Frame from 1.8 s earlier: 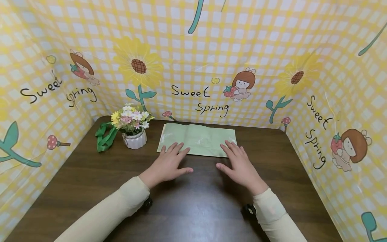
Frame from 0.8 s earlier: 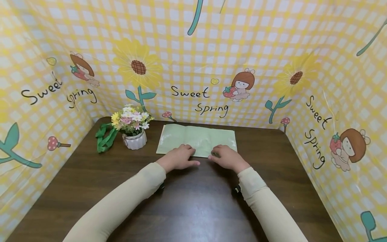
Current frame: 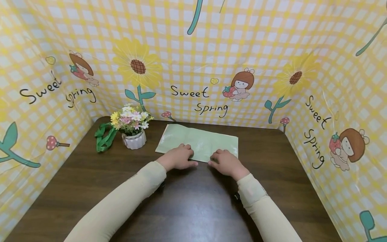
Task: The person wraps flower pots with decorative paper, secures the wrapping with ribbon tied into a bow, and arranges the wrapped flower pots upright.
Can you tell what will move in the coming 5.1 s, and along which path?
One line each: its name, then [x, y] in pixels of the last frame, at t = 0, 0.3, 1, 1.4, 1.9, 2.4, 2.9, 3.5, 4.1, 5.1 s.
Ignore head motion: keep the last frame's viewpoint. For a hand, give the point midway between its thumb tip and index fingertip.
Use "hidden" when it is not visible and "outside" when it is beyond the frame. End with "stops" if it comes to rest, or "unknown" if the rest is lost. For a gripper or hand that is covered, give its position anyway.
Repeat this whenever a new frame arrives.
green and cream wrapping paper: [198, 143] [200, 145] [202, 148] [204, 150] [205, 152] [204, 155] [203, 155] [205, 160] [210, 160] [216, 159]
left hand: [189, 160] [190, 158] [190, 162] [189, 164] [189, 164] [189, 163] [189, 163] [186, 161] [191, 159] [203, 173]
right hand: [203, 160] [203, 164] [202, 171] [201, 175] [199, 178] [204, 151] [203, 153] [205, 161] [209, 161] [214, 161]

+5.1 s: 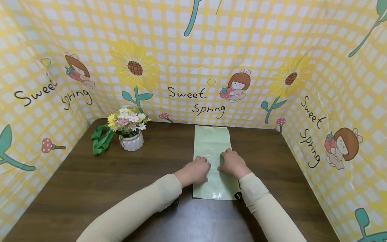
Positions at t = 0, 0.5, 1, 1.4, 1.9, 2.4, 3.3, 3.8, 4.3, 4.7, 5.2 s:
green and cream wrapping paper: [214, 160] [216, 160] [216, 159] [216, 160] [216, 160] [216, 160] [215, 160] [215, 161] [208, 161] [204, 160] [198, 159]
left hand: [201, 174] [203, 173] [203, 173] [203, 173] [225, 164] [229, 166] [229, 162] [218, 146] [195, 139] [180, 138] [162, 148]
right hand: [212, 162] [219, 158] [231, 163] [231, 163] [231, 163] [231, 164] [231, 164] [231, 164] [230, 161] [222, 158] [222, 160]

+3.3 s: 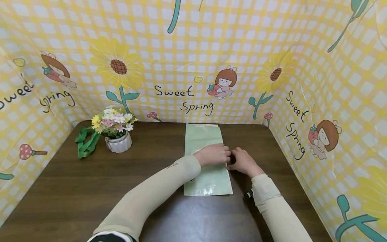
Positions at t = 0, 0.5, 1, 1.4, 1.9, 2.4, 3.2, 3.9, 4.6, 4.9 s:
green and cream wrapping paper: [206, 157] [205, 159] [198, 159] [194, 158] [187, 158] [185, 158] [186, 159] [186, 159] [181, 162] [178, 163]
left hand: [219, 159] [207, 144] [183, 137] [168, 137] [150, 148] [143, 153] [139, 162] [145, 162] [140, 164] [138, 165]
right hand: [221, 161] [221, 160] [220, 158] [212, 155] stops

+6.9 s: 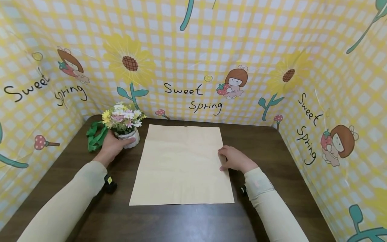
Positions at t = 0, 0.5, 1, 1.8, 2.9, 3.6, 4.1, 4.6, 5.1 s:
white pot of flowers: [125, 126] [146, 124] [178, 135] [188, 141] [187, 142] [182, 144] [183, 144] [191, 143] [200, 143]
left hand: [121, 130] [142, 128] [172, 140] [181, 145] [178, 147] [173, 149] [172, 152] [178, 149] [184, 150]

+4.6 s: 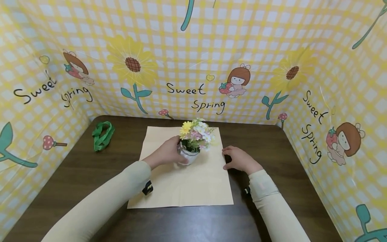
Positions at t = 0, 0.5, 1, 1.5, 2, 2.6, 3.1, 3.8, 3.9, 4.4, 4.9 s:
white pot of flowers: [193, 143] [202, 143] [208, 145] [208, 146] [206, 151] stops
left hand: [180, 149] [187, 149] [191, 149] [192, 149] [197, 151] [197, 152] [177, 140] [136, 149] [134, 148] [132, 153] [132, 152]
right hand: [216, 159] [216, 159] [228, 148] [209, 130] [195, 147] [196, 151] stops

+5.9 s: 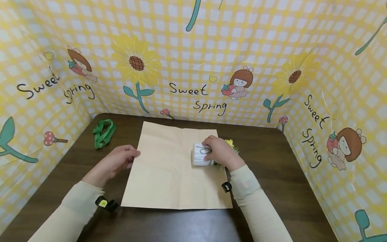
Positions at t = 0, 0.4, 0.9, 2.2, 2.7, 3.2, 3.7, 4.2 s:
green and cream wrapping paper: [180, 165] [177, 167] [179, 168] [193, 167] [197, 165] stops
white pot of flowers: [208, 154] [205, 155] [203, 156] [214, 155] [222, 147] [222, 153] [222, 159] [222, 159]
left hand: [135, 153] [137, 150] [159, 140] [198, 142] [185, 146] [187, 152] stops

